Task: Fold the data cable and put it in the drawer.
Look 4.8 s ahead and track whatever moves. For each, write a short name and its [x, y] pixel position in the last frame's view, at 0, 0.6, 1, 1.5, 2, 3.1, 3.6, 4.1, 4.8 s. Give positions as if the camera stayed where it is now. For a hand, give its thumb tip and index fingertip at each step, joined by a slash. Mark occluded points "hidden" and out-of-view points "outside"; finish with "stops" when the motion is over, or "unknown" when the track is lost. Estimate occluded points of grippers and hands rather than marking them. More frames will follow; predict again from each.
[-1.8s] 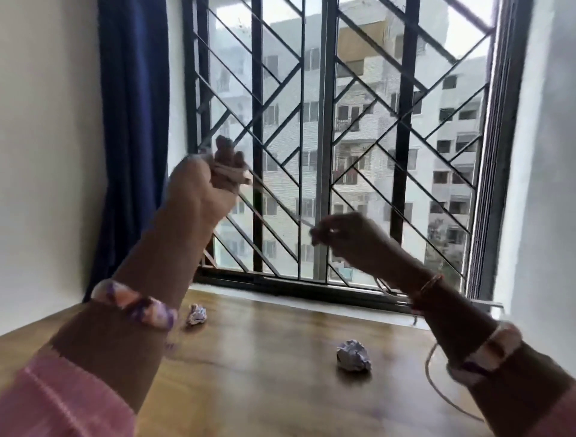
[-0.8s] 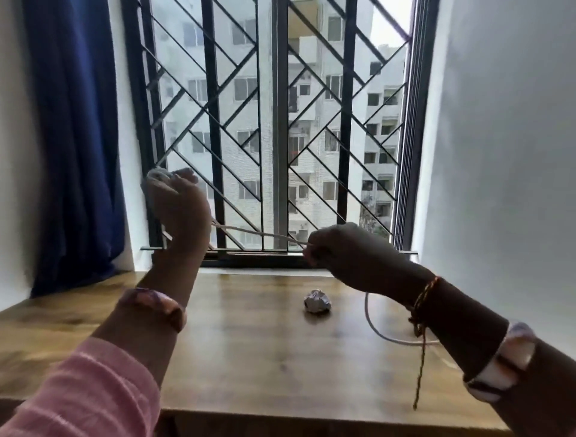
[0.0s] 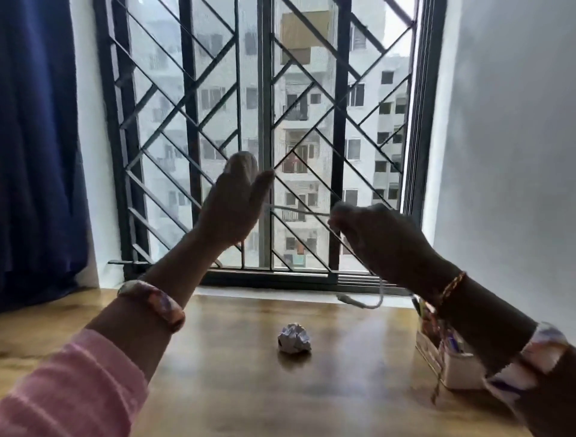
white data cable: [288, 209] [348, 213] [368, 166] [384, 205] [417, 190] [416, 221] [418, 246] [378, 258] [378, 262]
left hand: [271, 166]/[255, 180] [353, 188]/[324, 193] [362, 138]/[387, 150] [403, 194]/[384, 213] [434, 192]/[441, 193] [395, 219]/[393, 212] [434, 240]/[414, 246] [367, 229]/[376, 251] [373, 242]/[371, 223]
right hand: [328, 214]/[329, 216] [367, 217]/[359, 213] [376, 200]/[374, 199] [386, 174]/[384, 177] [425, 149]/[430, 159] [413, 207]/[405, 230] [422, 238]/[422, 243] [370, 242]/[368, 228] [363, 229]/[362, 233]

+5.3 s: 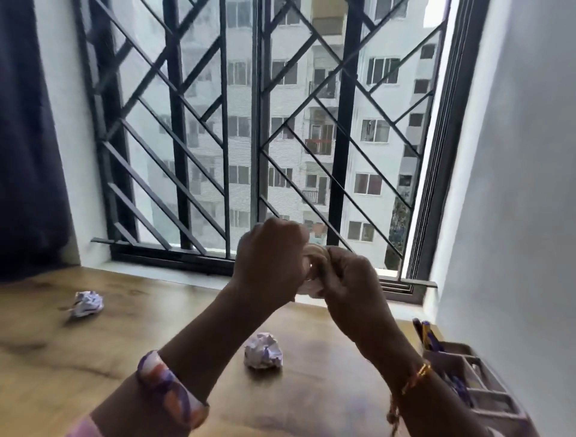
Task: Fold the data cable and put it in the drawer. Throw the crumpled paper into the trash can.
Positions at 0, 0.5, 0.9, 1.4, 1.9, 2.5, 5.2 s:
white data cable: [313, 268] [282, 294] [255, 284] [82, 365] outside outside outside
left hand: [312, 242]/[305, 242] [300, 305]/[267, 305] [235, 241]/[270, 276] [45, 360]/[54, 368] outside outside unknown
right hand: [312, 253]/[307, 277] [275, 301]/[271, 294] [243, 278]/[235, 282] [39, 361]/[41, 351] outside outside unknown

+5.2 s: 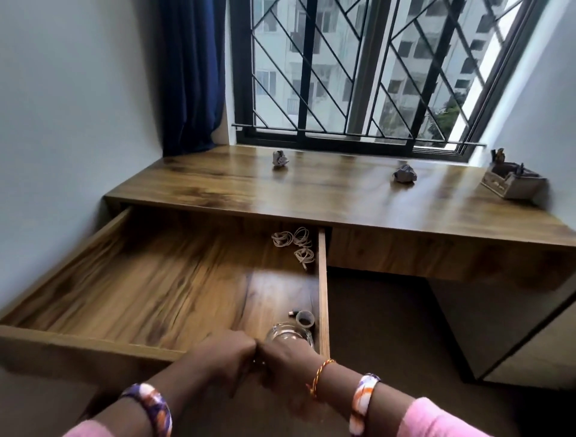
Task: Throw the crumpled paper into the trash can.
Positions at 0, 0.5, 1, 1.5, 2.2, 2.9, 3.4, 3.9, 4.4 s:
wooden desk drawer: [184, 288] [202, 253] [215, 243] [239, 244] [239, 244] [239, 244] [239, 244] [239, 244] hidden
small crumpled paper ball: [280, 159] [280, 159] [280, 159] [280, 159] [301, 167] [225, 209] [43, 358] [49, 422] hidden
large crumpled paper ball: [405, 174] [405, 174] [405, 174] [405, 174] [393, 185] [266, 228] [119, 334] [101, 432] [101, 432]
left hand: [237, 380]/[249, 359] [264, 282]/[268, 235] [274, 230]/[269, 214] [290, 193]/[284, 191] [307, 178]/[304, 174] [236, 205]/[222, 198] [33, 343]/[24, 368] outside outside
right hand: [265, 373]/[259, 348] [279, 269]/[276, 234] [288, 240]/[290, 226] [295, 205]/[294, 207] [386, 179]/[385, 175] [260, 203]/[258, 207] [100, 303]/[86, 290] [73, 360]/[53, 360] outside

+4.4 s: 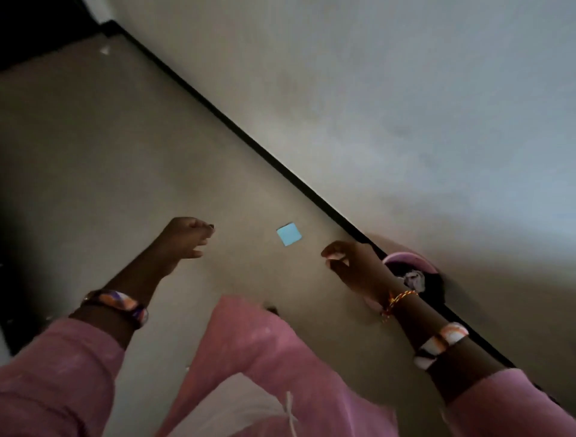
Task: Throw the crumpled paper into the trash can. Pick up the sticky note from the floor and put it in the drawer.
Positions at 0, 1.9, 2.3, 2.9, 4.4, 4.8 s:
green sticky notes: hidden [198, 375] [219, 304] [239, 286] outside outside
blue sticky notes: [289, 234] [289, 234] [289, 234] [285, 247] hidden hidden
left hand: [214, 229]/[213, 230] [204, 362]/[203, 362] [222, 301]/[216, 297] [242, 282]/[239, 277] outside outside
right hand: [329, 262]/[321, 257] [236, 335]/[235, 339] [262, 267]/[262, 256] [275, 251]/[277, 251] unknown

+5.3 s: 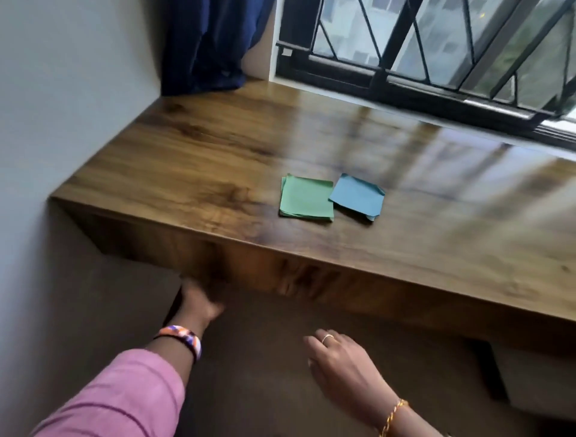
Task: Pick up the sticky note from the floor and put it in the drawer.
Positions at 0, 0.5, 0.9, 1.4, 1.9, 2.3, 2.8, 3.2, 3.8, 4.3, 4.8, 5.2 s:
wooden desk drawer: [261, 270] [252, 272] [247, 335] [235, 400] [231, 386] [239, 361] [278, 341] stops
green sticky notes: [307, 197] [307, 197] [307, 197] [307, 197] [307, 197] [307, 197] [307, 197] [309, 201] [311, 234] [312, 255] outside outside
blue sticky notes: [357, 196] [357, 196] [357, 196] [357, 196] [357, 196] [357, 196] [357, 196] [357, 194] [353, 235] [348, 282] outside outside
left hand: [186, 267]/[209, 263] [196, 290]/[219, 277] outside/[140, 395] outside outside outside [290, 209]/[263, 187] [312, 214]/[283, 184] [302, 230]/[293, 218] [299, 255]/[278, 229] outside outside
right hand: [310, 370]/[307, 361] [331, 372]/[327, 307] outside/[323, 391] outside outside outside [361, 252]/[371, 230] [358, 198]/[386, 191] [354, 244]/[367, 222] [359, 283]/[366, 255] outside outside

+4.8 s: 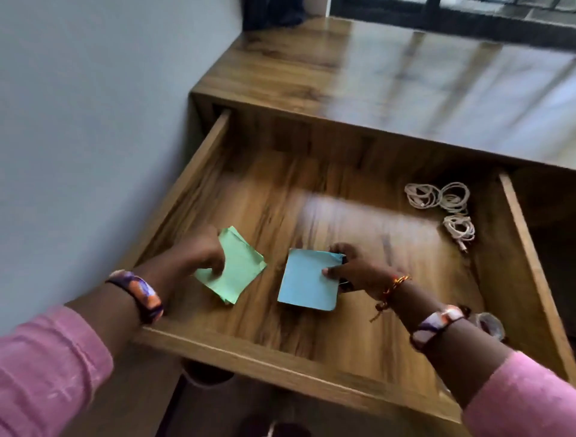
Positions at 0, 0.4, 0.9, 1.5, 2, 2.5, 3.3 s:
wooden desk drawer: [333, 248] [333, 248] [333, 248] [319, 242] [316, 216] [312, 196] [300, 185]
green sticky notes: [232, 265] [203, 300] [169, 285] [177, 320] [177, 320] [177, 320] hidden
blue sticky notes: [311, 279] [254, 304] [241, 309] [238, 329] [238, 329] [238, 329] hidden
left hand: [218, 275]/[218, 258] [196, 276]/[202, 233] [219, 283]/[223, 266] [339, 432]/[341, 397] [370, 323]/[371, 332] [370, 198]/[399, 165] [368, 141]/[377, 136]
right hand: [323, 274]/[324, 257] [270, 290]/[266, 265] [260, 300]/[258, 272] [374, 417]/[362, 388] [396, 337]/[382, 321] [400, 210]/[398, 176] [403, 146]/[404, 142]

